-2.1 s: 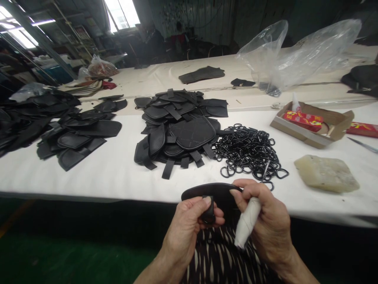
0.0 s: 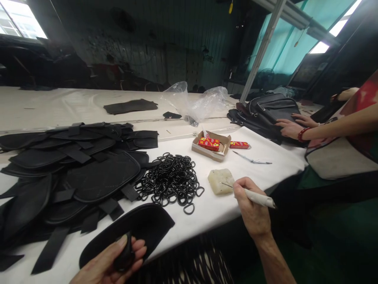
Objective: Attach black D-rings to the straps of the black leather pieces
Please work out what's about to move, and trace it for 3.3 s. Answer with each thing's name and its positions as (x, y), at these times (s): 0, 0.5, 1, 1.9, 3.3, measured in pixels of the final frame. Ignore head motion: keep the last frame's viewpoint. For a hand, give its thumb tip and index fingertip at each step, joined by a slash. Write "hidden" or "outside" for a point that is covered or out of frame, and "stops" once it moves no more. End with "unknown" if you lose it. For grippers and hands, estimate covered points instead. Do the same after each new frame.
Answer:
awl with white wrapped handle: (255, 197) (256, 200) (201, 249) (175, 258) outside
black leather piece with strap: hidden (131, 238) (133, 243) (124, 245) (120, 255)
right hand: (236, 184)/(237, 194) (236, 185)/(237, 194) (173, 240)/(175, 249) (143, 251)/(146, 260) outside

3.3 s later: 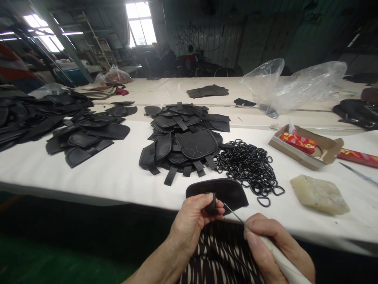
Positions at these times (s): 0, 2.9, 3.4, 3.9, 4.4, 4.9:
awl with white wrapped handle: (275, 254) hidden hidden (309, 265) (287, 235) (269, 220)
black leather piece with strap: (217, 196) (152, 161) (157, 164) stops
black leather piece with strap: (197, 144) (197, 144) (197, 144) (200, 150) (213, 160) (231, 194)
left hand: (215, 195)/(218, 202) (194, 175)/(196, 166) (186, 183)/(194, 178) (207, 176)/(215, 177) (215, 146)/(215, 144) (225, 172)/(227, 177)

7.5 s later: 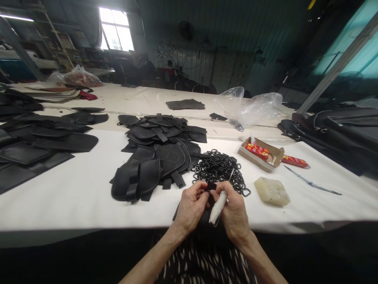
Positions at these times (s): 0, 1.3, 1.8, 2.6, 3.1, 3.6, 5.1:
awl with white wrapped handle: (219, 205) (221, 246) (213, 232) (211, 222) (209, 224) (221, 214) (280, 237)
black leather piece with strap: (204, 221) (200, 204) (201, 206) (196, 201) (197, 201) (196, 205) (200, 208)
black D-ring: (211, 192) (203, 214) hidden hidden hidden (196, 221) (194, 224)
left hand: (210, 192)/(213, 191) (204, 202)/(206, 214) (195, 206)/(200, 215) (202, 204)/(204, 218) (201, 199)/(201, 220) (198, 202)/(204, 211) (195, 205)/(201, 212)
right hand: (215, 192)/(218, 197) (215, 224)/(212, 227) (209, 214)/(209, 215) (206, 205)/(209, 212) (206, 207)/(207, 215) (213, 195)/(219, 204) (252, 216)/(249, 207)

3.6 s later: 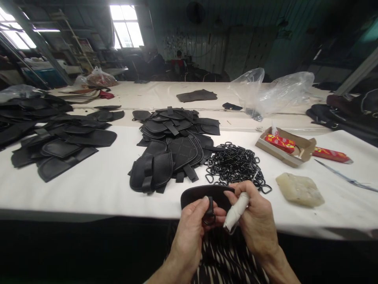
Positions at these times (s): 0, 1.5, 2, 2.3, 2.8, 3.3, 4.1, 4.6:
awl with white wrapped handle: (237, 211) (314, 246) outside outside (360, 209) (313, 228) (273, 217) (280, 248)
black leather piece with strap: (209, 200) (213, 203) (218, 193) (222, 190) (222, 189) (224, 194) stops
black D-ring: (210, 216) (208, 219) (216, 207) (219, 204) stops
left hand: (212, 197)/(218, 207) (208, 200)/(215, 207) (217, 195)/(223, 198) (219, 193)/(227, 194) (219, 193)/(226, 195) (220, 192)/(226, 196) (220, 191)/(229, 196) (218, 190)/(225, 198)
right hand: (228, 191)/(235, 200) (276, 218)/(272, 206) (345, 202)/(346, 218) (337, 191)/(337, 206) (323, 185)/(326, 200) (277, 208)/(276, 214) (244, 201)/(243, 208) (245, 232)/(249, 238)

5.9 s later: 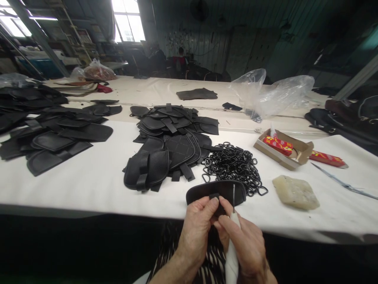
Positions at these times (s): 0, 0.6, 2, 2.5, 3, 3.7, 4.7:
awl with white wrapped handle: (233, 245) (238, 254) outside outside outside outside (268, 276)
black leather piece with strap: (216, 195) (216, 196) outside (211, 269) (205, 250) (236, 280) outside
black D-ring: hidden hidden hidden outside (174, 266) hidden hidden
left hand: (219, 198)/(220, 212) (220, 197)/(223, 208) (204, 277)/(205, 282) (196, 256)/outside (177, 231)/(185, 265) (214, 244)/(221, 236) (218, 273)/(228, 277)
right hand: (222, 222)/(219, 224) (225, 227)/(221, 222) outside outside/(256, 278) unknown

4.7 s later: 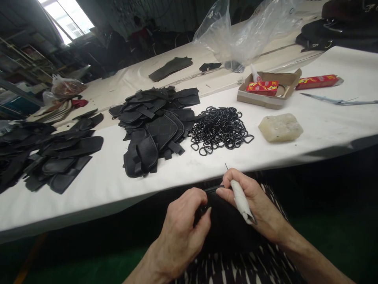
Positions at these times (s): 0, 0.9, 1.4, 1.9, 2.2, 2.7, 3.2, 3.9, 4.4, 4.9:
awl with white wrapped handle: (241, 200) (232, 205) (231, 201) (230, 201) (228, 205) (229, 202) (229, 204) (231, 200) (229, 201) (223, 209)
black leather piece with strap: (224, 225) (218, 236) (215, 229) (215, 234) (210, 241) (213, 228) (212, 229) (212, 227) (211, 228) (208, 234)
left hand: (206, 210)/(210, 210) (203, 218)/(206, 226) (200, 212)/(206, 204) (197, 219)/(203, 219) (200, 218)/(202, 214) (202, 212)/(203, 208) (199, 216)/(205, 205) (199, 211)/(205, 210) (199, 219)/(207, 219) (198, 225)/(203, 224)
right hand: (218, 190)/(229, 194) (212, 196)/(223, 200) (211, 194)/(221, 196) (208, 195)/(220, 197) (209, 196)/(218, 199) (210, 193)/(219, 195) (209, 194)/(219, 196) (209, 193)/(220, 195) (208, 193)/(219, 196) (206, 198)/(216, 202)

